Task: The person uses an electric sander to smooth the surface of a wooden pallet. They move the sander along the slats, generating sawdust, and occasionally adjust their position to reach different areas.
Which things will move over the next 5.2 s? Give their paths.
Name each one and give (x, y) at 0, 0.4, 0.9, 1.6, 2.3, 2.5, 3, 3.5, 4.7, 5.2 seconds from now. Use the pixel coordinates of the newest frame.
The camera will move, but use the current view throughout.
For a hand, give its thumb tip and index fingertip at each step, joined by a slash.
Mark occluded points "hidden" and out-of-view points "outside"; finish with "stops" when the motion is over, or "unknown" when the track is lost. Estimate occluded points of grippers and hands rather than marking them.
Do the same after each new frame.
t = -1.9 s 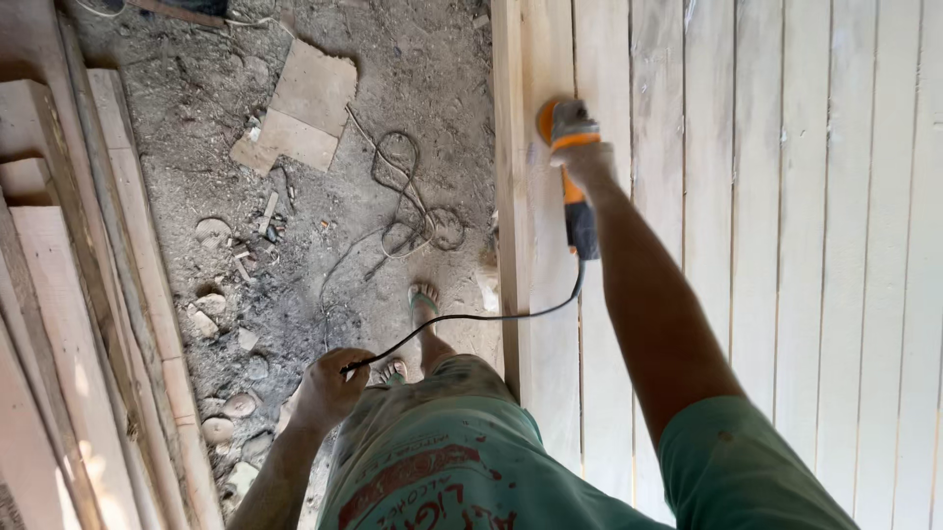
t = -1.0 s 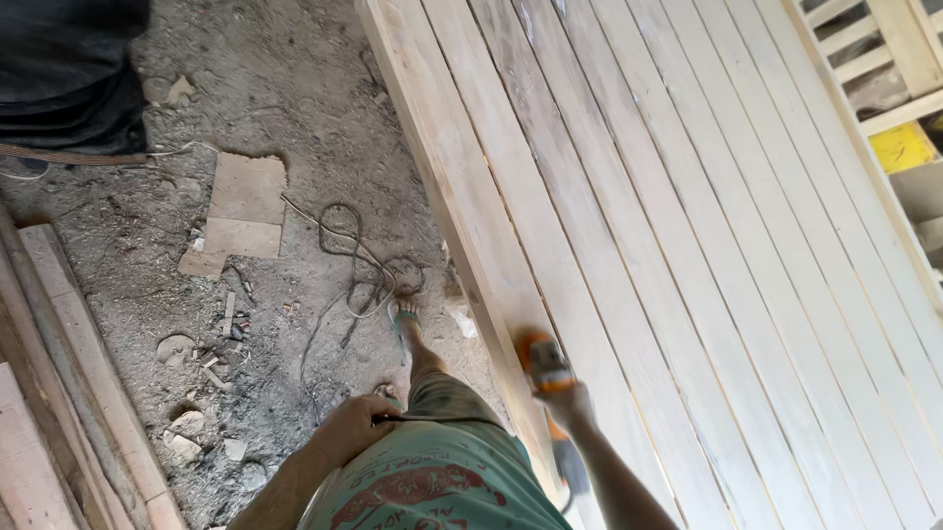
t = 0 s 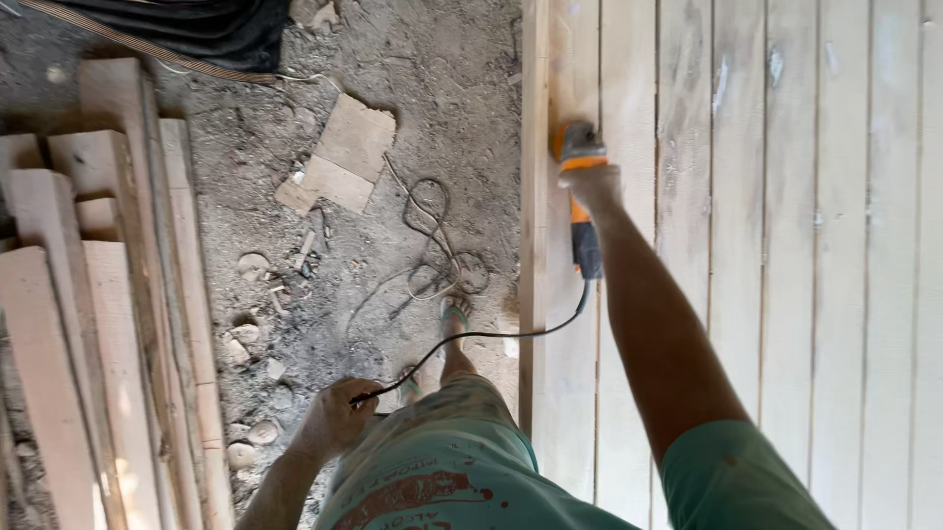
orange and grey electric sander: (582, 194) (583, 260) (570, 495) (592, 351) (571, 529) (574, 499) (582, 351) (581, 284) (575, 278) (578, 120)
black power cord: (474, 334) (475, 366) (453, 499) (469, 459) (473, 514) (470, 510) (465, 443) (465, 408) (473, 320) (471, 206)
left hand: (373, 397)/(378, 391) (367, 411)/(372, 402) (390, 477)/(398, 467) (378, 468)/(384, 461) (421, 485)/(426, 472) (416, 487)/(419, 475) (377, 448)/(384, 443) (366, 434)/(373, 428) (373, 315)/(377, 312) (387, 193)/(393, 190)
right hand: (563, 184)/(577, 176) (569, 252)/(583, 252) (551, 482)/(566, 478) (569, 343)/(588, 340) (550, 518)/(564, 514) (553, 490)/(568, 487) (561, 343)/(576, 338) (557, 280)/(570, 273) (553, 266)/(571, 272) (559, 108)/(579, 114)

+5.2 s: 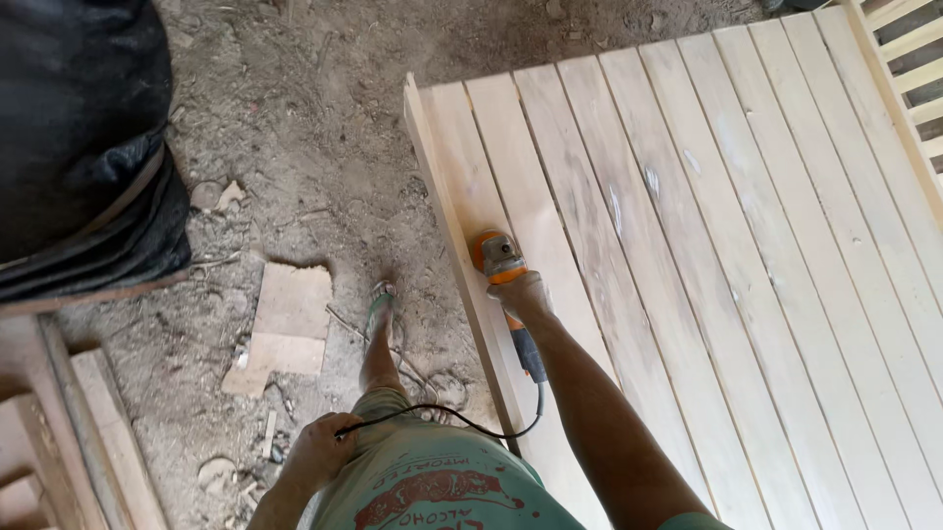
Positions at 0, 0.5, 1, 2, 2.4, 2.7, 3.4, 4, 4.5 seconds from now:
orange and grey electric sander: (510, 297) (460, 140) (481, 169) (529, 373) (507, 288) (480, 211) (448, 109) (501, 248) (563, 442)
black power cord: (439, 408) (390, 241) (400, 217) (543, 481) (501, 396) (466, 316) (441, 229) (487, 361) outside
left hand: (354, 432)/(359, 421) (295, 255)/(300, 252) (317, 181)/(315, 174) (513, 413)/(529, 352) (486, 322)/(495, 267) (458, 242)/(464, 188) (422, 123)/(426, 65) (475, 287)/(483, 214) (532, 484)/(569, 432)
right hand: (490, 293)/(509, 289) (442, 135)/(459, 135) (464, 162)/(477, 165) (513, 356)/(520, 358) (493, 281)/(497, 288) (467, 206)/(475, 216) (442, 108)/(450, 121) (485, 248)/(500, 258) (535, 441)/(549, 436)

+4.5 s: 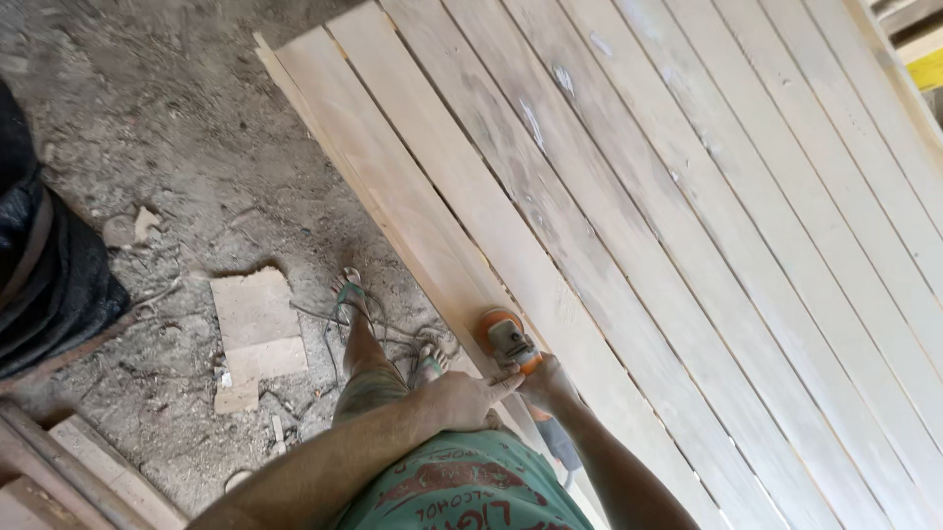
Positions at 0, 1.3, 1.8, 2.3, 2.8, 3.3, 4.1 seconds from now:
orange and grey electric sander: (528, 377) (456, 236) (569, 412) (522, 350) (520, 341) (556, 428) (444, 266)
black power cord: (567, 480) (467, 352) (595, 522) (564, 468) (543, 454) (515, 424) (469, 375)
left hand: (501, 427)/(525, 368) (425, 287)/(427, 216) (528, 457)/(566, 410) (502, 415)/(513, 349) (492, 405)/(507, 341) (503, 463)/(519, 414) (382, 343)/(368, 321)
right hand: (505, 383)/(519, 373) (448, 245)/(461, 246) (545, 421)/(559, 402) (510, 358)/(523, 345) (505, 350)/(520, 340) (537, 430)/(552, 417) (431, 278)/(447, 274)

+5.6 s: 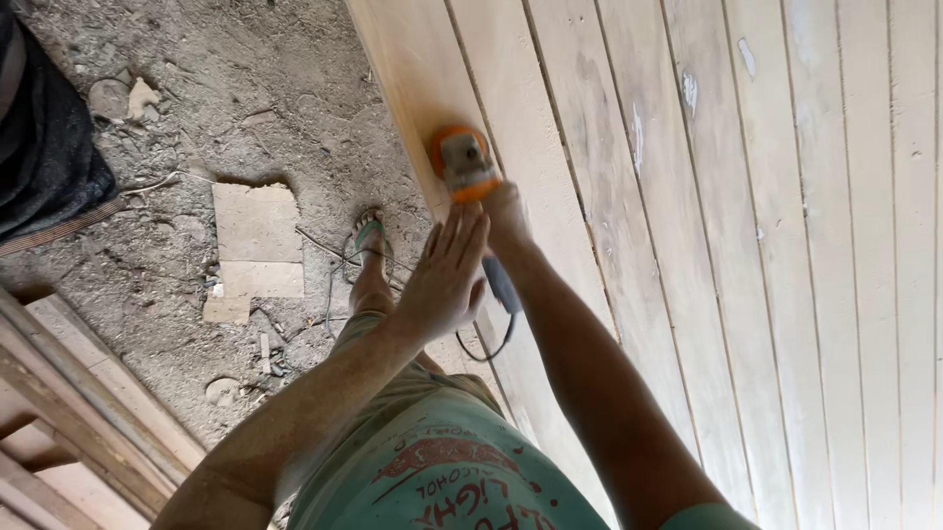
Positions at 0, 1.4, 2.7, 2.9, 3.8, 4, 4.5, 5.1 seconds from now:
orange and grey electric sander: (476, 206) outside (598, 485) (579, 480) (585, 479) (589, 472) (572, 456) (560, 419)
black power cord: (483, 358) outside outside outside outside outside (571, 529) (566, 527)
left hand: (484, 283)/(480, 222) (556, 426)/(522, 377) (505, 349)/(495, 280) stops
right hand: (469, 196)/(466, 205) outside (582, 500)/(592, 491) (569, 503)/(585, 491) (572, 495)/(587, 485) (568, 486)/(578, 480) (567, 471)/(580, 458) (556, 441)/(570, 429)

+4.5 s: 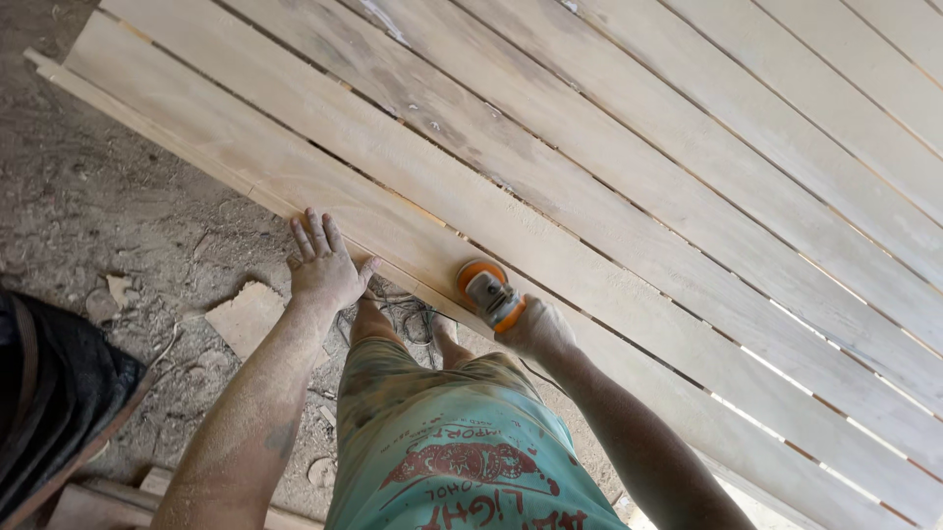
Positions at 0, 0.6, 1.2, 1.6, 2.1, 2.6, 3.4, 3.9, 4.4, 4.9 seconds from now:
orange and grey electric sander: (504, 312) (472, 287) (455, 282) (440, 271) (436, 242) (419, 245) (458, 274) (425, 270) (354, 211) (472, 284)
black power cord: (542, 377) (537, 378) (523, 373) (502, 355) (485, 346) (476, 347) (507, 363) (499, 368) (432, 317) (554, 379)
left hand: (379, 257)/(324, 209) (378, 260)/(324, 214) (377, 259)/(322, 213) (369, 256)/(315, 211) (366, 255)/(303, 211) (365, 256)/(306, 215) (357, 260)/(307, 214) (426, 317)/(395, 257) (362, 265)/(312, 200) (468, 356)/(452, 278)
right hand: (503, 327)/(517, 310) (477, 308)/(492, 291) (456, 292)/(476, 280) (433, 281)/(454, 269) (419, 268)/(434, 256) (417, 253)/(428, 237) (442, 294)/(455, 278) (418, 280)/(430, 272) (350, 216)/(374, 216) (467, 297)/(487, 287)

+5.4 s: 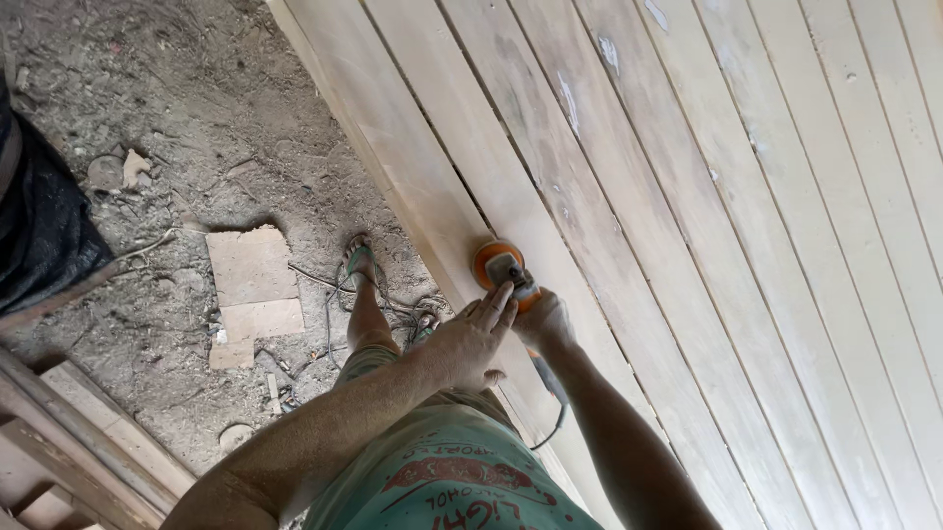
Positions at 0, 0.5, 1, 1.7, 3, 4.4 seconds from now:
orange and grey electric sander: (520, 306) (462, 213) (554, 359) (464, 202) (432, 201) (478, 264)
black power cord: (550, 434) (484, 391) (576, 474) (506, 358) (457, 344) (495, 387)
left hand: (500, 378)/(509, 297) (448, 279)/(442, 194) (523, 428)/(544, 356) (445, 270)/(440, 187) (412, 266)/(396, 187) (453, 329)/(456, 254)
right hand: (505, 310)/(518, 305) (451, 212)/(470, 212) (538, 368)/(547, 352) (441, 195)/(457, 199) (416, 198)/(436, 200) (462, 260)/(479, 252)

